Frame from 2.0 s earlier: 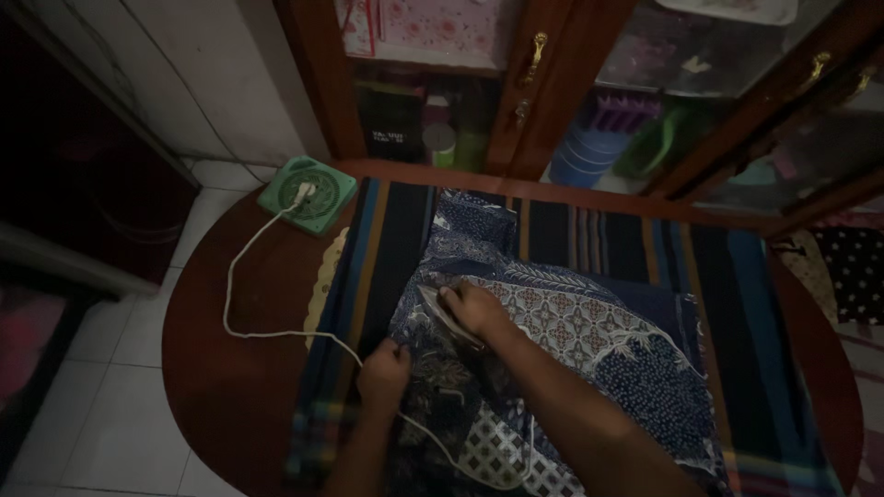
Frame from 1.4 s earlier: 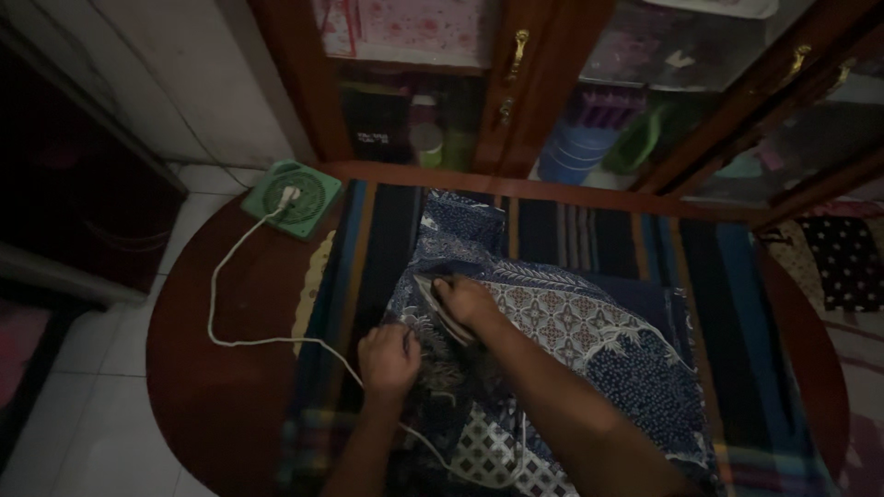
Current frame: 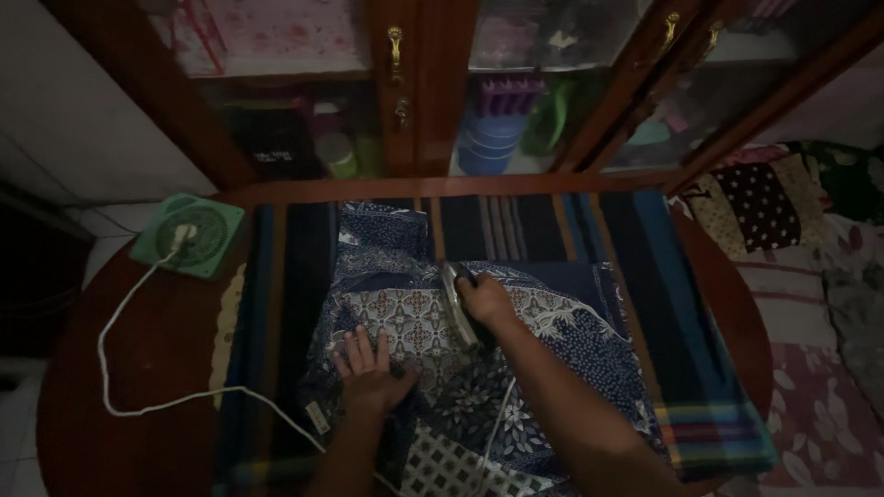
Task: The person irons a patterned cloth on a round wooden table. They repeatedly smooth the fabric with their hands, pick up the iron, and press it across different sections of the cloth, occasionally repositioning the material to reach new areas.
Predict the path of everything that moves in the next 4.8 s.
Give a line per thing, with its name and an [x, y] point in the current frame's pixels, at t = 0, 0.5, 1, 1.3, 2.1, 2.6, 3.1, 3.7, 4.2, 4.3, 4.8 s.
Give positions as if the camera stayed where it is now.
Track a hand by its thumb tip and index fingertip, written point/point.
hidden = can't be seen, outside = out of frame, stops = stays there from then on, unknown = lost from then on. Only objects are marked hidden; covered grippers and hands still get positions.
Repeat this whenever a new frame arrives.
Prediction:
black and silver clothes iron: [463, 306] [517, 313] [576, 320] [589, 316] [618, 315] [630, 316] [640, 322] [622, 330] [544, 349] [525, 356] [388, 362]
white power cord: [238, 389] [238, 389] [238, 389] [238, 389] [238, 389] [238, 389] [238, 389] [248, 383] [233, 365] [225, 362] [197, 385]
left hand: [420, 367]/[379, 330] [422, 367]/[380, 330] [435, 357]/[403, 317] [472, 365]/[437, 324] [474, 365]/[437, 324] [459, 373]/[430, 331] [416, 431]/[400, 404] [376, 432]/[372, 433] [320, 436]/[296, 414] [299, 445]/[257, 428] [200, 468]/[203, 457]
right hand: [461, 279]/[476, 287] [522, 291]/[528, 298] [585, 293]/[589, 304] [595, 289]/[607, 310] [633, 283]/[644, 301] [649, 284]/[645, 307] [654, 294]/[647, 310] [638, 323]/[636, 324] [553, 354]/[545, 342] [532, 357]/[525, 341] [410, 368]/[409, 350]

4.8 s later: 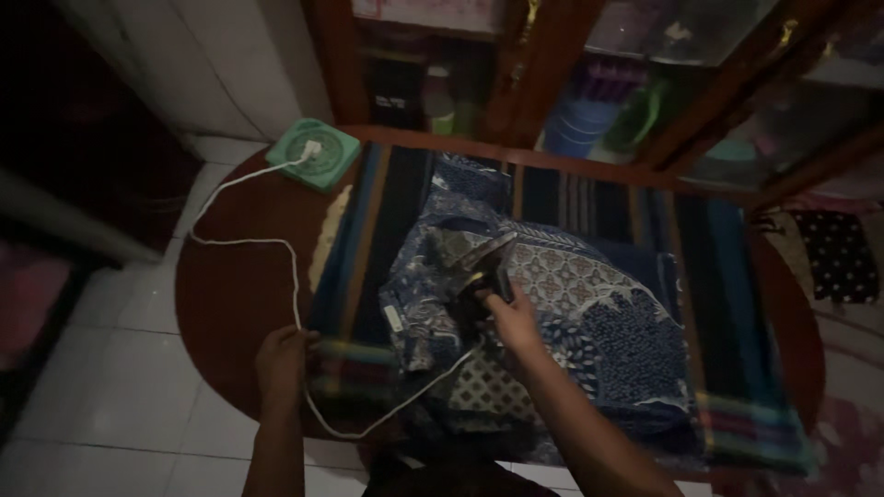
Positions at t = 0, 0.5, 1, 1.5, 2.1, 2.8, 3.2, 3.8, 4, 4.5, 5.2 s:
black and silver clothes iron: [481, 280] [348, 272] [285, 266] [249, 260] [231, 268] [230, 271] [230, 274] [288, 265] stops
blue patterned batik shirt: [532, 320] [532, 320] [532, 320] [532, 320] [532, 320] [532, 320] [532, 320] [532, 320] [532, 320] [557, 342] [532, 344]
white power cord: [294, 283] [206, 296] [168, 295] [171, 301] [187, 305] [193, 302] [175, 297] [229, 289] stops
left hand: [304, 335]/[304, 330] [198, 329]/[202, 335] [156, 317]/[160, 326] [158, 326]/[160, 332] [180, 334]/[181, 340] [189, 334]/[186, 343] [167, 321]/[166, 332] [366, 265]/[346, 234] [437, 258]/[419, 235] [448, 232]/[418, 231] [425, 246]/[413, 245]
right hand: [489, 299]/[488, 287] [367, 298]/[372, 281] [301, 291]/[307, 281] [267, 287]/[277, 272] [251, 295]/[262, 280] [250, 301]/[259, 289] [243, 308]/[264, 281] [526, 286]/[529, 278] [626, 290]/[630, 285] [678, 291]/[683, 280] [668, 325]/[669, 307]

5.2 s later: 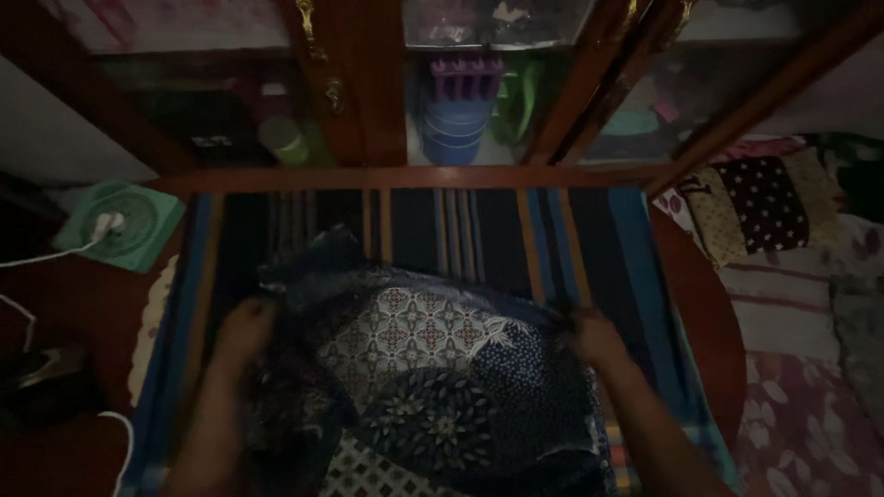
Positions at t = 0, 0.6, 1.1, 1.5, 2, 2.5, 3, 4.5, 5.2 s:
blue patterned batik shirt: [421, 384] [436, 414] [438, 418] [439, 417] [436, 403] [400, 224] [423, 245] [427, 336] [431, 346]
left hand: [272, 307]/[265, 304] [285, 401]/[273, 377] [280, 397]/[269, 390] [281, 396]/[280, 397] [270, 352]/[268, 353] [199, 181]/[188, 180] [280, 310]/[269, 312] outside [339, 478]/[325, 441]
right hand: [562, 332]/[564, 309] [586, 401]/[584, 384] [586, 406]/[588, 397] [578, 416]/[579, 407] [588, 368]/[581, 363] [624, 188]/[633, 181] [567, 290]/[566, 268] [611, 481]/[605, 444] [449, 465]/[453, 442]

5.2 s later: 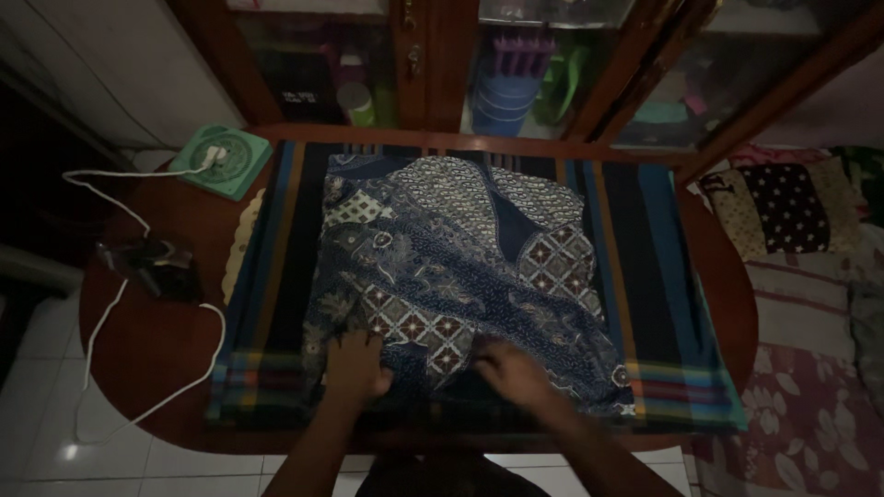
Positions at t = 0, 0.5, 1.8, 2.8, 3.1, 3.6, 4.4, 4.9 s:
blue patterned batik shirt: [463, 290] [461, 288] [455, 286] [450, 284] [451, 279] [449, 282] [452, 251] [461, 242]
left hand: [385, 368]/[376, 337] [350, 368]/[326, 347] [309, 261]/[306, 269] [313, 266]/[294, 263] [307, 245]/[277, 251] [311, 227]/[301, 232] [355, 150]/[333, 155] [372, 144]/[371, 147]
right hand: [480, 368]/[483, 355] [407, 369]/[407, 341] [599, 267]/[609, 273] [594, 283]/[605, 294] [598, 279]/[607, 285] [583, 259]/[591, 273] [498, 156]/[508, 151] [415, 131]/[424, 129]

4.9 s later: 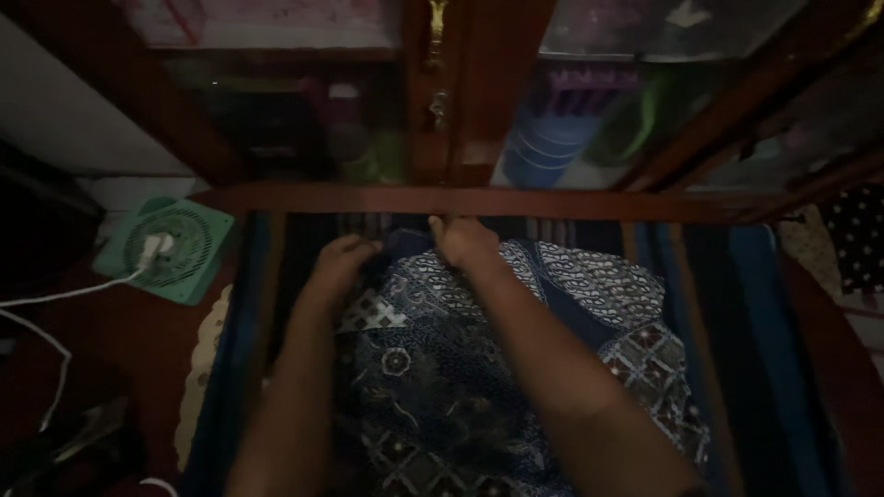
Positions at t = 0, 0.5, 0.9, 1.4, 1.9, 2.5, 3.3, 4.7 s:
blue patterned batik shirt: [504, 380] [486, 379] [490, 376] [474, 370] [486, 378] [483, 384] [487, 385] [491, 436]
left hand: [376, 248]/[375, 247] [368, 264]/[359, 261] [340, 230]/[325, 235] [447, 240]/[455, 216] [448, 240]/[441, 224] [397, 234]/[369, 193] [303, 307]/[278, 319] outside/[281, 496]
right hand: [434, 219]/[444, 207] [434, 208]/[431, 208] [444, 235]/[450, 221] [635, 271]/[673, 228] [653, 259]/[669, 246] [662, 253]/[687, 243] [613, 305]/[641, 275] outside

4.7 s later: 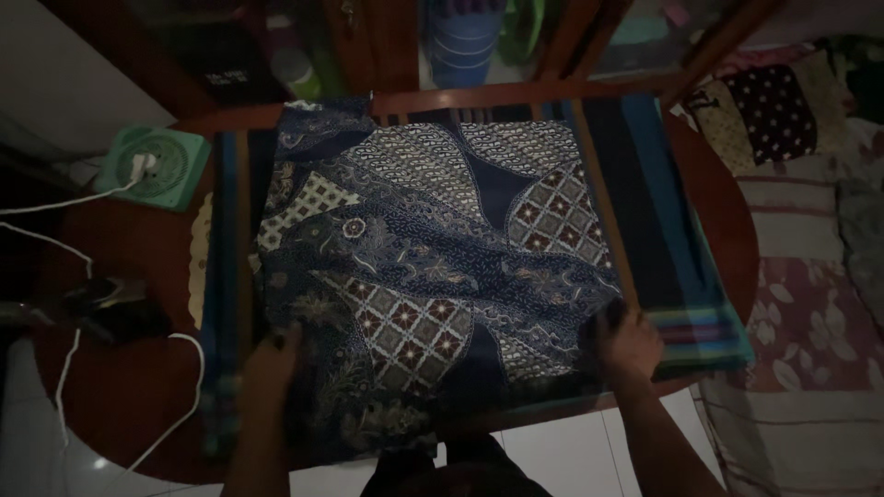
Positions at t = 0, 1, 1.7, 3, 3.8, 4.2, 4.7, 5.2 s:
left hand: [295, 328]/[276, 338] [339, 368]/[327, 372] [424, 404]/[434, 384] [302, 393]/[293, 401] [276, 284]/[270, 289] [289, 284]/[288, 304] [283, 290]/[285, 304] [282, 319]/[284, 336]
right hand: [598, 316]/[630, 310] [633, 339]/[637, 348] [622, 336]/[620, 349] [588, 355]/[614, 322] [553, 372]/[549, 354] [565, 376]/[561, 365] [563, 377]/[556, 361] [547, 363]/[577, 328]

